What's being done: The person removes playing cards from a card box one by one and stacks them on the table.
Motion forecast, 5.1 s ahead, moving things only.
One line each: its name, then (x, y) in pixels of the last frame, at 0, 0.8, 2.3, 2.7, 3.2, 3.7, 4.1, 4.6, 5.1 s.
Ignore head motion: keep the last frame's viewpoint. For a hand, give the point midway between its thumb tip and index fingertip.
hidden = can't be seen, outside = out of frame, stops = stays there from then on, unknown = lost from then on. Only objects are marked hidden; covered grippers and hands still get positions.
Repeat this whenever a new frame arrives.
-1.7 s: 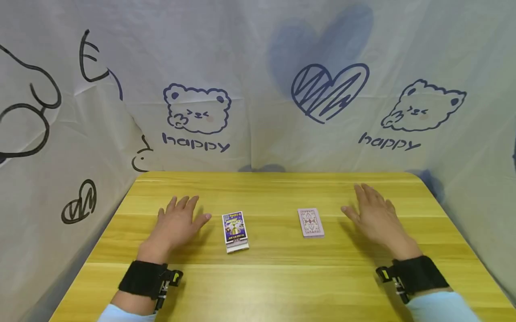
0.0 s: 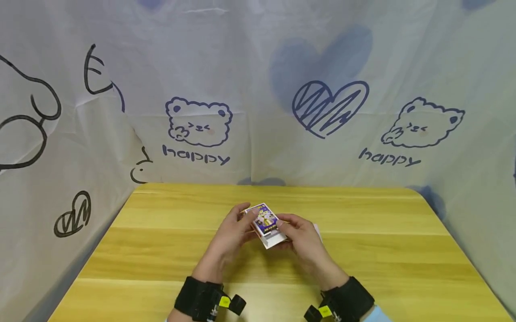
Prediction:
purple and white card box: (264, 221) (253, 222) (253, 222) (248, 222) (244, 221) (241, 220) (236, 219) (249, 228) (259, 244)
red-patterned playing card: hidden hidden (268, 234) (267, 231) (265, 231) (265, 227) (272, 221) (315, 206) (317, 230)
left hand: (254, 204) (239, 203) (236, 201) (232, 201) (227, 202) (224, 202) (221, 202) (234, 209) (253, 221)
right hand: (272, 216) (273, 214) (267, 229) (266, 233) (262, 239) (264, 238) (284, 228) (323, 206) (321, 215)

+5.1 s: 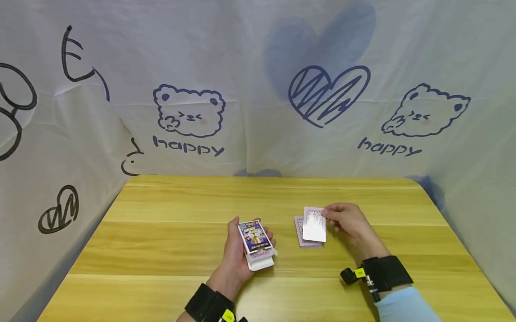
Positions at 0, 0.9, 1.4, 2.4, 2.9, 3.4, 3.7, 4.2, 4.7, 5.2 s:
purple and white card box: (255, 239) (257, 240) (256, 240) (256, 240) (243, 229) (243, 229) (247, 231) (248, 233) (243, 230) (238, 229)
red-patterned playing card: (314, 224) (308, 228) stops
left hand: (248, 215) (251, 216) (251, 216) (249, 216) (231, 212) (232, 212) (236, 214) (235, 212) (231, 211) (227, 211)
right hand: (319, 208) (309, 213) (309, 214) (310, 214) (281, 219) (264, 238) (263, 239) (265, 240) (261, 243) (266, 243)

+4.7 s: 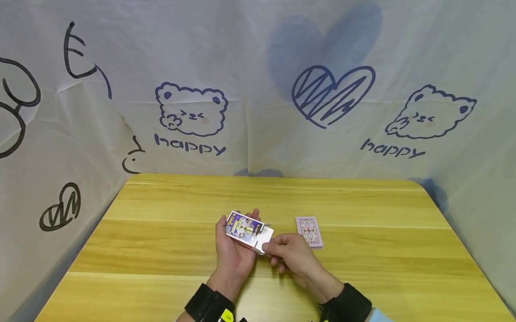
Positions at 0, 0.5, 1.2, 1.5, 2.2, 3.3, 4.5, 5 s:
purple and white card box: (244, 230) (239, 229) (228, 223) (243, 229) (253, 236) (257, 238) (256, 237) (250, 228)
red-patterned playing card: (264, 239) (265, 237) (284, 212) (301, 211) (317, 223) (310, 230) stops
left hand: (232, 211) (228, 210) (217, 208) (229, 210) (241, 213) (246, 214) (242, 213) (236, 210)
right hand: (262, 244) (267, 243) (294, 214) (309, 207) (322, 207) (310, 213) (312, 210) (284, 219)

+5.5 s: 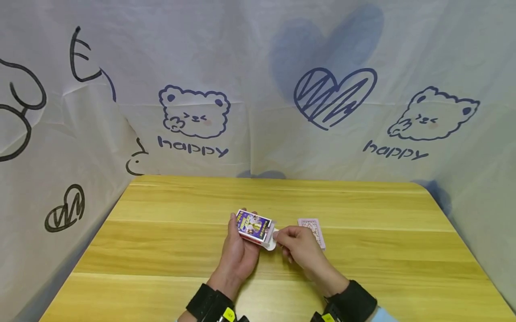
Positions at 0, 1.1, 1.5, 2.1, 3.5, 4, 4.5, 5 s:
red-patterned playing card: (271, 235) (274, 235) (270, 233) (271, 228) (314, 204) (318, 226) (313, 232) (313, 232)
right hand: (272, 233) (271, 236) (267, 236) (271, 234) (321, 198) (321, 207) (313, 213) (313, 214)

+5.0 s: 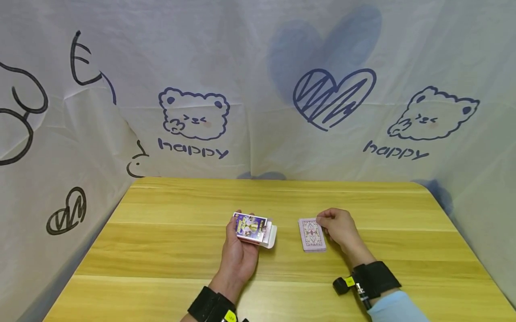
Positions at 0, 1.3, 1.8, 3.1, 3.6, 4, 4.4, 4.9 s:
right hand: (313, 215) (316, 210) (289, 217) (269, 235) (271, 236) (270, 236) (274, 232) (270, 235)

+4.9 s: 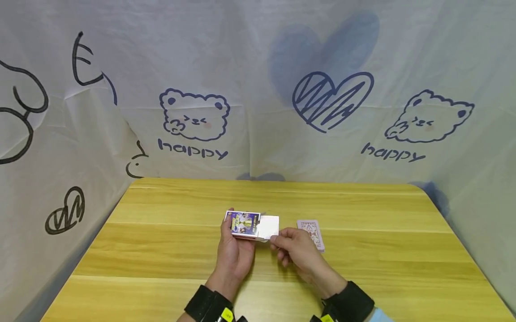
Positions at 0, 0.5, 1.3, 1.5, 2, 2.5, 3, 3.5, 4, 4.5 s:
red-patterned playing card: (268, 227) (272, 220) (309, 220) (312, 225) (312, 233) (310, 234) (310, 235) (311, 235) (311, 231) (311, 231)
right hand: (269, 236) (283, 224) (318, 208) (318, 209) (312, 214) (311, 215) (311, 217) (312, 216) (307, 210) (275, 228)

